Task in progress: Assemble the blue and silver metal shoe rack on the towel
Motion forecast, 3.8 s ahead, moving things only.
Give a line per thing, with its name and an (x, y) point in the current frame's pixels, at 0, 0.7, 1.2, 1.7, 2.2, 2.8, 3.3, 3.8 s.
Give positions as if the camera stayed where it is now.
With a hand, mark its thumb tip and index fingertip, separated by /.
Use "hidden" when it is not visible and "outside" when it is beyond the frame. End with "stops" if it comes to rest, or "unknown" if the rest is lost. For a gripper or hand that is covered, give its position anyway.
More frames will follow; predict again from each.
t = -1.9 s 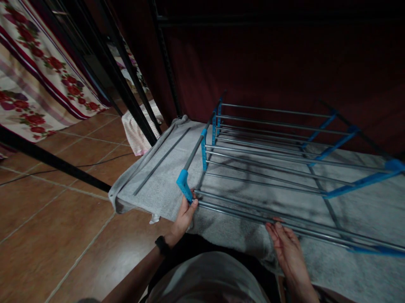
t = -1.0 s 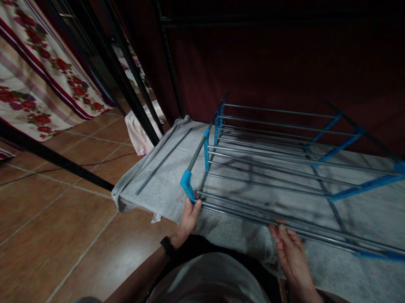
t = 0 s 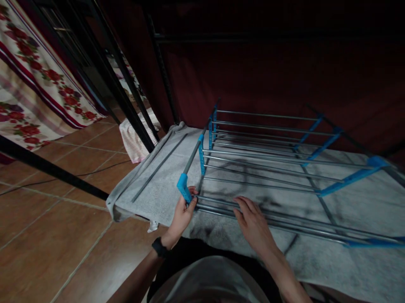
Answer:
blue and silver metal shoe rack: (274, 171) (273, 169) (272, 169) (272, 169) (272, 169) (272, 170) (266, 166) (253, 164)
right hand: (237, 210)/(233, 202) (226, 204)/(224, 205) (195, 199)/(193, 194) (186, 198)/(194, 195) (192, 200)/(193, 196) (193, 202)/(189, 189) (194, 205)/(191, 199) (286, 237)/(288, 235)

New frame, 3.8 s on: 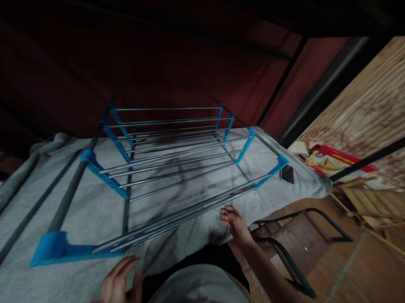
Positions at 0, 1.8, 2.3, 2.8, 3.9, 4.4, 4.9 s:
blue and silver metal shoe rack: (182, 164) (185, 157) (184, 159) (193, 164) (198, 163) stops

